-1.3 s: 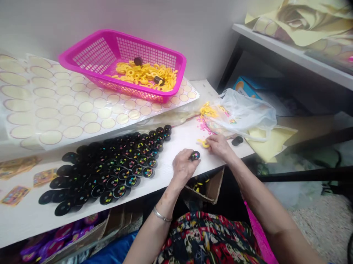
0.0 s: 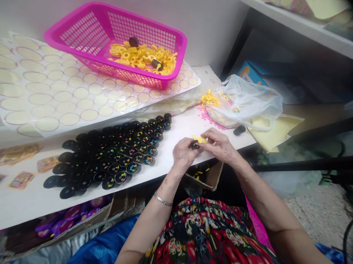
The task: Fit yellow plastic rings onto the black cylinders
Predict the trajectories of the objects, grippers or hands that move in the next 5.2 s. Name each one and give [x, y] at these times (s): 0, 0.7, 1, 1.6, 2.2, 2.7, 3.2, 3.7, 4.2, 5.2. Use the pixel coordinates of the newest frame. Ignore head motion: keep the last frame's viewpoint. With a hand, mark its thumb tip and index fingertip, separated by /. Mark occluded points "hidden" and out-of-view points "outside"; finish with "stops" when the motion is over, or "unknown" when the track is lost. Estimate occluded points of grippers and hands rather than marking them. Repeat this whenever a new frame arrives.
black cylinder: [195, 144] [194, 145] [195, 146] [195, 149] [195, 147] [202, 164] [211, 176] [226, 186] [220, 179] [220, 186]
yellow plastic ring: [201, 139] [193, 141] [194, 141] [194, 145] [196, 143] [205, 161] [217, 176] [231, 185] [227, 179] [226, 187]
left hand: [200, 149]/[196, 145] [188, 146]/[189, 138] [197, 140]/[194, 143] [197, 139]/[195, 144] [197, 150]/[198, 144] [211, 172]/[208, 158] [222, 186]/[222, 177] [234, 192]/[234, 185] [226, 184]/[231, 175] [229, 195]/[229, 182]
right hand: [202, 145]/[201, 140] [196, 146]/[195, 147] [194, 146]/[195, 144] [197, 139]/[195, 142] [197, 140]/[198, 143] [211, 146]/[205, 156] [223, 180]/[208, 167] [234, 202]/[222, 172] [235, 189]/[214, 163] [229, 201]/[213, 175]

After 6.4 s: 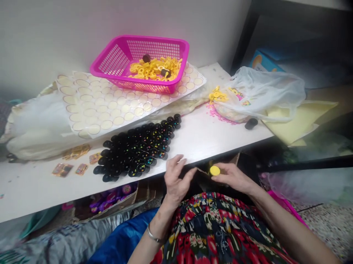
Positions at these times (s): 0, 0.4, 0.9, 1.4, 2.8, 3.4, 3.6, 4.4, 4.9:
yellow plastic ring: [215, 171] [210, 165] hidden hidden hidden hidden hidden hidden hidden
black cylinder: [163, 155] [163, 155] [168, 155] [196, 140] stops
left hand: [192, 170]/[187, 162] [166, 160]/[157, 156] [172, 157]/[166, 152] [200, 143]/[197, 138] [197, 143]/[197, 139] [198, 143]/[197, 139] [198, 143]/[197, 139] [197, 143]/[197, 143] [197, 143]/[197, 143]
right hand: [214, 178]/[214, 177] [214, 171]/[213, 169] [214, 123]/[211, 125] [206, 119]/[205, 120] [206, 132]/[204, 134] [205, 136]/[206, 139] [207, 134]/[207, 137] [197, 137]/[197, 140] [198, 137]/[198, 142]

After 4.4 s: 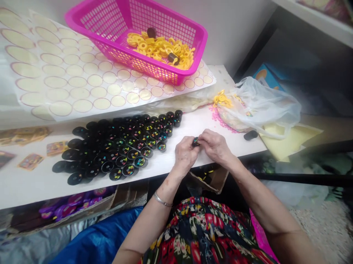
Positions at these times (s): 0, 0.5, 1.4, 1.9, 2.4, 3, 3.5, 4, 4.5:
yellow plastic ring: hidden hidden hidden hidden hidden hidden [219, 94] [221, 108] [220, 140]
right hand: [200, 141]/[198, 144] [201, 140]/[199, 145] [199, 141]/[199, 147] [202, 136]/[202, 135] [198, 140]/[200, 137] [229, 112]/[232, 116] [225, 97]/[223, 95] [224, 114]/[222, 117] [218, 143]/[218, 137]

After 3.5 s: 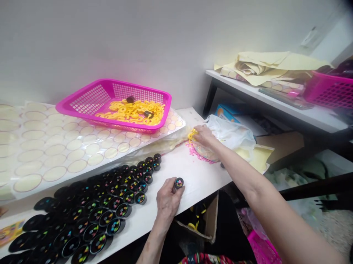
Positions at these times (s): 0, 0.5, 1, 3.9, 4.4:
black cylinder: [179, 183] [179, 184] [180, 184] [180, 190] [190, 216]
yellow plastic ring: [192, 133] [195, 146] [200, 177] [183, 185] [194, 210]
left hand: [181, 187]/[180, 182] [183, 188]/[182, 184] [185, 189]/[183, 184] [180, 177]/[181, 186] [202, 223]/[196, 209]
right hand: [197, 135]/[196, 133] [198, 151]/[198, 154] [199, 181]/[199, 174] [182, 175]/[183, 182] [208, 207]/[199, 203]

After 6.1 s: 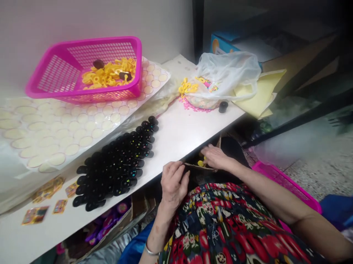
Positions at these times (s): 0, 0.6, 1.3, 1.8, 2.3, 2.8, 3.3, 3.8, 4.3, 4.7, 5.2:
black cylinder: [149, 154] [147, 156] [177, 136] [179, 136] stops
yellow plastic ring: hidden hidden hidden hidden hidden hidden hidden hidden [196, 79] [198, 77] [178, 131]
left hand: [187, 173]/[188, 167] [151, 153]/[145, 157] [179, 138]/[176, 132] [181, 138]/[177, 132] [183, 139]/[178, 132] [183, 139]/[180, 134] [183, 139]/[182, 135] [183, 139]/[182, 134] [181, 139]/[179, 133] [182, 138]/[179, 133] [187, 138]/[182, 135]
right hand: [206, 162]/[204, 159] [207, 164]/[204, 163] [188, 109]/[188, 110] [189, 125]/[189, 128] [192, 124]/[192, 127] [191, 125]/[190, 128] [181, 133]/[181, 137] [180, 136]/[177, 139] [203, 83]/[201, 84] [204, 78]/[203, 77] [180, 131]/[182, 130]

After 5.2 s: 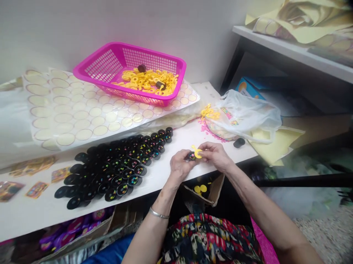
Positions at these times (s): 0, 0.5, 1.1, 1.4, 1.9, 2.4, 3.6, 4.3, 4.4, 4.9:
black cylinder: [191, 156] [190, 158] [194, 159] [195, 159] [193, 158] [211, 177] [235, 209] stops
yellow plastic ring: [197, 152] [192, 154] [193, 154] [195, 155] [194, 154] [214, 172] [242, 210] [235, 211] [237, 214] [240, 212]
left hand: [199, 160]/[194, 155] [194, 161]/[194, 159] [194, 150]/[194, 157] [195, 150]/[194, 158] [194, 149]/[196, 158] [215, 181]/[215, 170] [245, 222]/[244, 209] [234, 214]/[237, 213] [233, 215]/[240, 215] [231, 208]/[240, 200]
right hand: [199, 153]/[200, 151] [194, 154]/[193, 154] [194, 150]/[194, 153] [195, 147]/[194, 153] [195, 148]/[193, 154] [221, 181]/[215, 171] [252, 212]/[226, 192] [237, 222]/[224, 194] [238, 230]/[222, 197] [246, 227]/[228, 184]

